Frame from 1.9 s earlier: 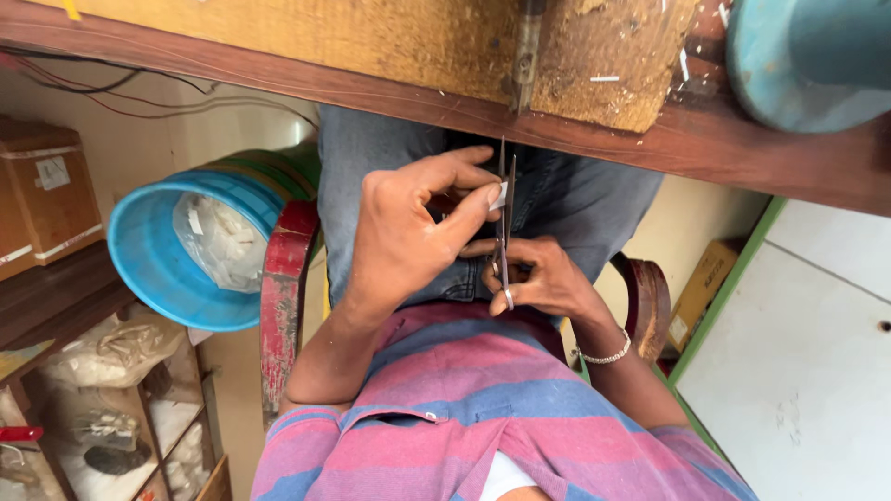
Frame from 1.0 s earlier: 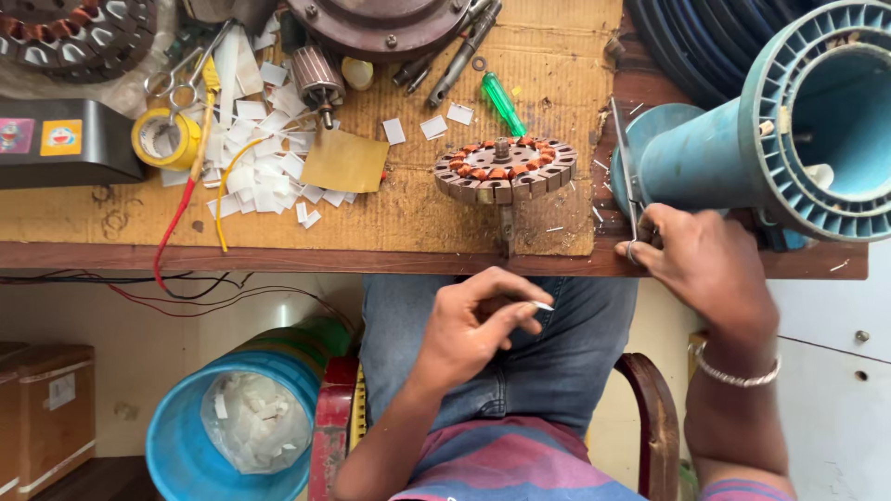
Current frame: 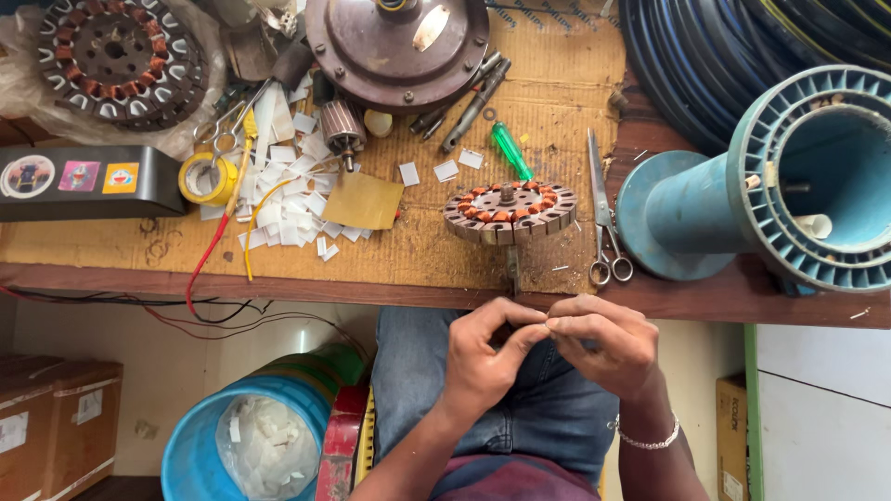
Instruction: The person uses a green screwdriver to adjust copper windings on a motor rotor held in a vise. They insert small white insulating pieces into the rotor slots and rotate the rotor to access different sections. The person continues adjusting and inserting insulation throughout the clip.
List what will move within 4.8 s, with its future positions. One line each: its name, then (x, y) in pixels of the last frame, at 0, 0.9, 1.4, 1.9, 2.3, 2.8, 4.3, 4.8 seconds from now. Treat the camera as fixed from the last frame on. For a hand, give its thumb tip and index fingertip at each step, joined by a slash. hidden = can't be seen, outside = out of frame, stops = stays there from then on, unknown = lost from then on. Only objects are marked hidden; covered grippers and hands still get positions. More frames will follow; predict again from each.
small white insulation piece: (547, 326) (517, 313) (542, 313) (540, 323) (525, 354) (521, 354) (558, 358) (631, 341)
left hand: (543, 325)/(538, 315) (516, 314)/(511, 313) (528, 318)/(531, 307) (538, 327)/(532, 321) (519, 347)/(513, 345) (531, 355)/(517, 356) (549, 359)/(557, 343) (513, 266)/(530, 188)
right hand: (547, 325)/(559, 318) (524, 314)/(527, 303) (536, 321)/(551, 303) (536, 321)/(549, 318) (525, 349)/(534, 340) (526, 349)/(530, 338) (565, 344)/(557, 338) (644, 344)/(632, 330)

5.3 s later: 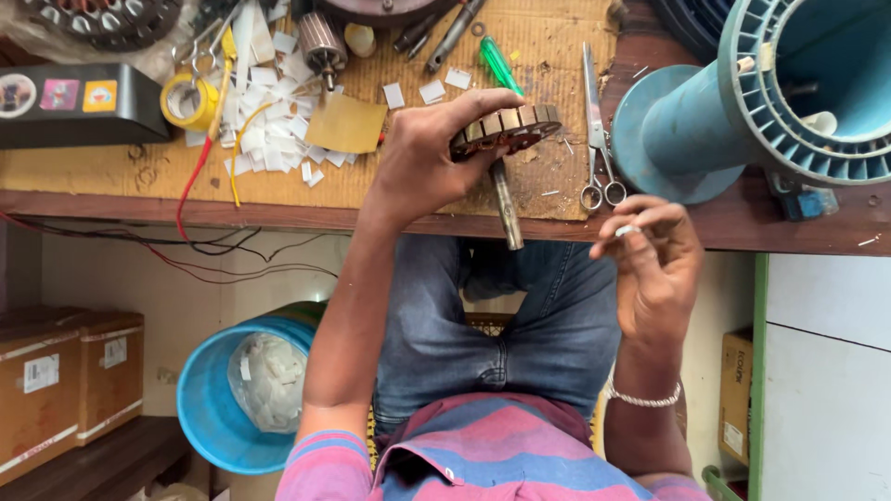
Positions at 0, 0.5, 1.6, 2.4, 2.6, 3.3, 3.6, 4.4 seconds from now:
small white insulation piece: (625, 231) (526, 131) (514, 138) (513, 143) (514, 144) (509, 141) (511, 141) hidden
copper-wound motor rotor with shaft: (501, 132) (494, 131) (482, 134) (500, 132) stops
left hand: (500, 155)/(509, 101) (504, 149)/(510, 98) (501, 147)/(503, 106) (507, 155)/(505, 116) (510, 155)/(507, 121) (508, 150)/(498, 123) (511, 153)/(492, 138) (513, 152)/(493, 135)
right hand: (631, 229)/(638, 221) (532, 132)/(545, 126) (519, 135)/(528, 124) (521, 145)/(527, 135) (525, 149)/(526, 138) (545, 152)/(512, 135) (543, 158)/(512, 132) (545, 147)/(511, 135)

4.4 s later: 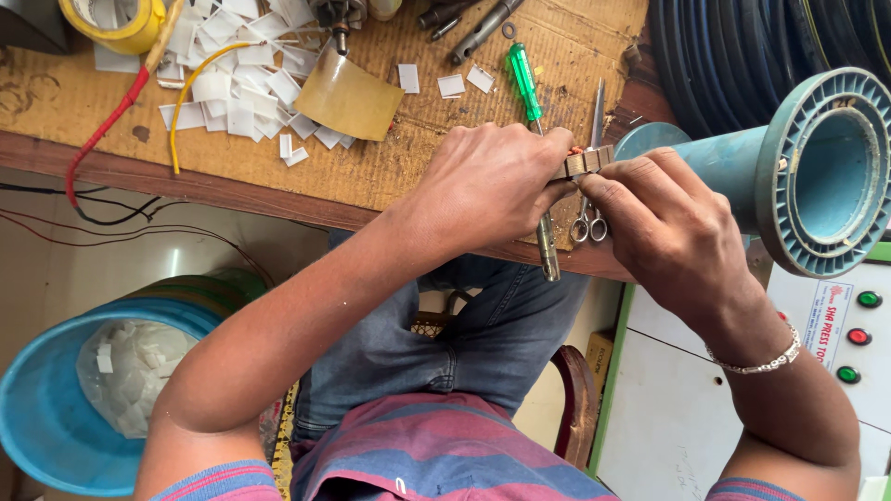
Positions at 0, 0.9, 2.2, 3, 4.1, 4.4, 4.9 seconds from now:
small white insulation piece: hidden hidden (582, 183) (596, 201) (573, 197) (556, 207) (607, 186)
left hand: (563, 186)/(543, 159) (557, 186)/(541, 162) (564, 192)/(541, 165) (550, 198)/(560, 158) (557, 186)/(585, 135) (548, 184)/(591, 140) (561, 176)/(578, 150)
right hand: (614, 197)/(590, 178) (598, 180)/(597, 177) (598, 196)/(604, 184) (599, 190)/(614, 201) (571, 196)/(595, 202) (558, 196)/(581, 202) (604, 185)/(625, 189)

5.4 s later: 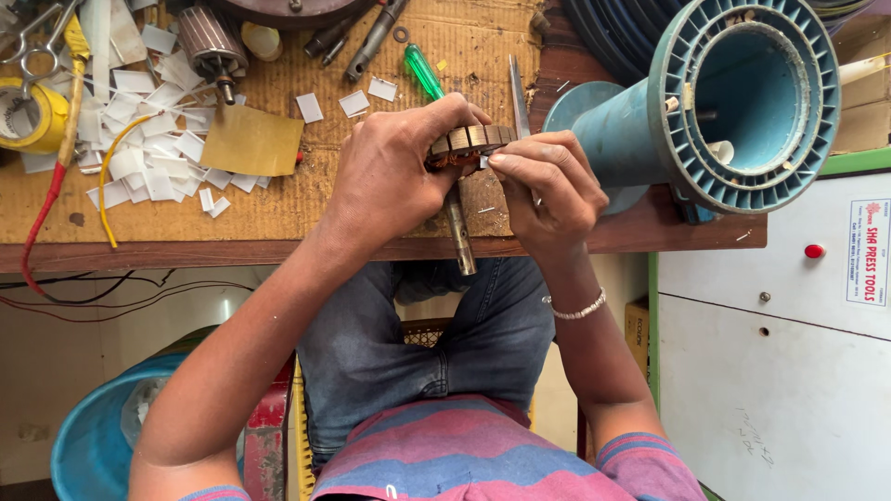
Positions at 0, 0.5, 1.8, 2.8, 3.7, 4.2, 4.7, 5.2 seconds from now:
small white insulation piece: (484, 161) (493, 166) (489, 156) (490, 155) (438, 59) (435, 42) (435, 41) (428, 69)
copper-wound motor rotor with shaft: (459, 146) (469, 154) (471, 147) (465, 149) (429, 146) (410, 140) (414, 138) (410, 151)
left hand: (462, 155)/(480, 123) (487, 177)/(495, 111) (480, 168)/(450, 151) (479, 173)/(449, 152) (440, 177)/(432, 113) (393, 171)/(419, 149) (417, 191)/(446, 160) (419, 175)/(427, 120)
right hand: (492, 156)/(498, 155) (497, 169)/(510, 158) (496, 164)/(493, 153) (497, 153)/(496, 154) (459, 57)/(464, 48) (445, 45)/(448, 36) (450, 42)/(456, 33) (441, 72)/(449, 68)

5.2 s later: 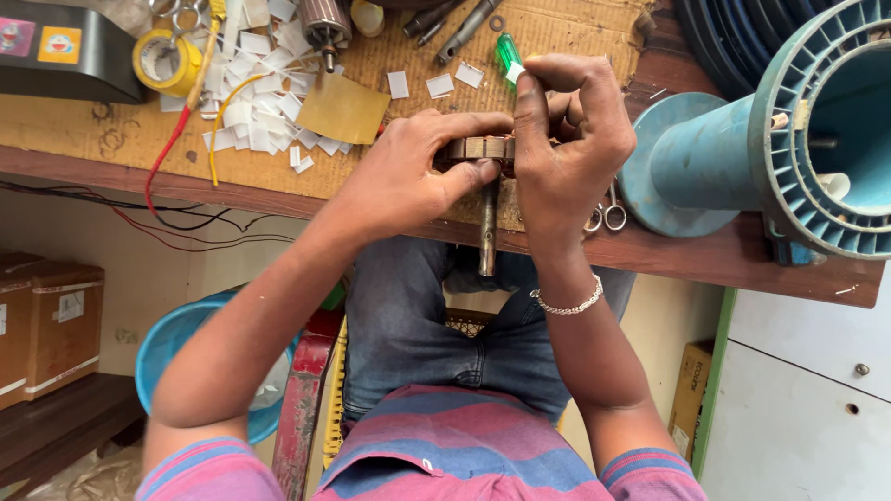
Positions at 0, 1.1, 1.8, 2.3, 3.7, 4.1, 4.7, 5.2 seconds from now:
small white insulation piece: (515, 72) (564, 159) (555, 152) (554, 151) hidden hidden hidden hidden
copper-wound motor rotor with shaft: (483, 149) (541, 141) (540, 139) (539, 139) (534, 142) (529, 139) (521, 158) (522, 165)
left hand: (487, 173)/(505, 121) (543, 168)/(524, 135) (546, 162)/(517, 139) (545, 166)/(512, 145) (536, 168)/(506, 143) (519, 166)/(501, 137) (511, 187)/(519, 139) (492, 166)/(534, 128)
right hand: (527, 77)/(536, 74) (572, 153)/(583, 155) (559, 155)/(569, 152) (564, 167)/(561, 151) (559, 156)/(544, 153) (549, 157)/(537, 146) (540, 179)/(540, 175) (526, 176)/(545, 123)

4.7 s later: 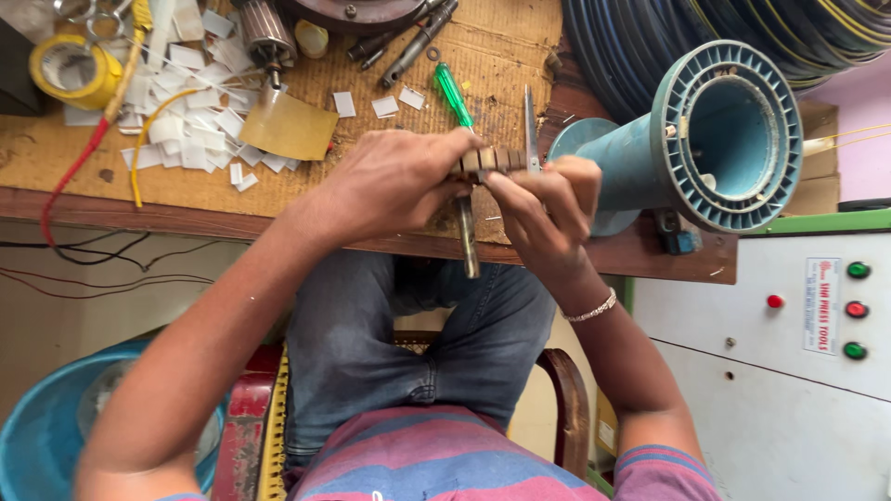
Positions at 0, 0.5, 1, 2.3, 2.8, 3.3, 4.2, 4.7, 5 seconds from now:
copper-wound motor rotor with shaft: (476, 163) (475, 170) (478, 166) (479, 147) (481, 146) (484, 145) (492, 162) (489, 169) (501, 167)
left hand: (468, 190)/(471, 146) (447, 172)/(486, 136) (484, 198)/(467, 148) (489, 173)/(470, 139) (488, 167)/(474, 137) (493, 166)/(477, 137) (504, 198)/(485, 156) (497, 190)/(488, 161) (480, 187)/(504, 150)
right hand: (493, 182)/(498, 176) (479, 180)/(495, 132) (480, 181)/(496, 144) (488, 164)/(504, 148) (485, 168)/(504, 153) (491, 163)/(508, 146) (556, 175)/(548, 171) (546, 106)/(532, 104) (474, 117)/(476, 66)

